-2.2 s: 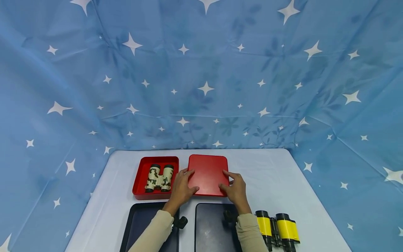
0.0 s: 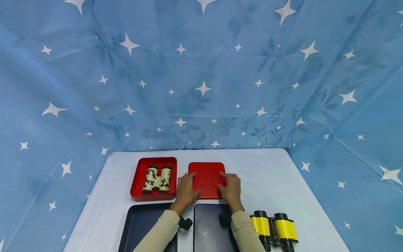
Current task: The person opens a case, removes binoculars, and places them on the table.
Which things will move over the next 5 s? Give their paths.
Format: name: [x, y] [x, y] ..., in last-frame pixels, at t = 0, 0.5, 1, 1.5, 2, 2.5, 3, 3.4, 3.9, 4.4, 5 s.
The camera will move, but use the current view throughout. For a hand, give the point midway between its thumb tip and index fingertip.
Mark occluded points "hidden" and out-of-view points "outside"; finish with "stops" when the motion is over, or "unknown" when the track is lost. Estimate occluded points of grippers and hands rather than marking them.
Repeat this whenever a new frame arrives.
camouflage binoculars: [157, 180] [157, 180] [157, 180] [157, 180] [157, 180] [162, 179] [163, 180] [164, 180] [161, 177] [165, 175] [175, 175]
left hand: [201, 182] [199, 174] [185, 169] [170, 168] [162, 170] [161, 173] [163, 175] [163, 175] [161, 170] [164, 167] [173, 168]
right hand: [222, 179] [210, 169] [194, 166] [184, 166] [178, 167] [179, 168] [179, 170] [179, 170] [177, 172] [176, 172] [182, 170]

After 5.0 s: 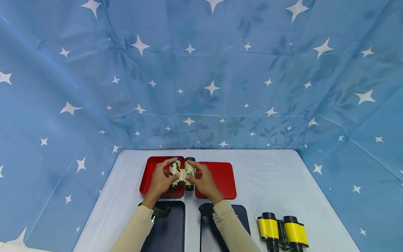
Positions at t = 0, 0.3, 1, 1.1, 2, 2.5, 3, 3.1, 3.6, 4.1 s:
camouflage binoculars: [183, 174] [188, 174] [200, 174] [202, 174] [219, 174] [228, 174] [237, 175] [238, 175] [245, 177] [248, 178]
left hand: [181, 167] [185, 168] [197, 168] [199, 168] [215, 169] [223, 169] [232, 170] [233, 170] [240, 172] [243, 174]
right hand: [190, 169] [196, 170] [209, 169] [211, 169] [230, 171] [240, 172] [248, 173] [250, 174] [257, 176] [261, 176]

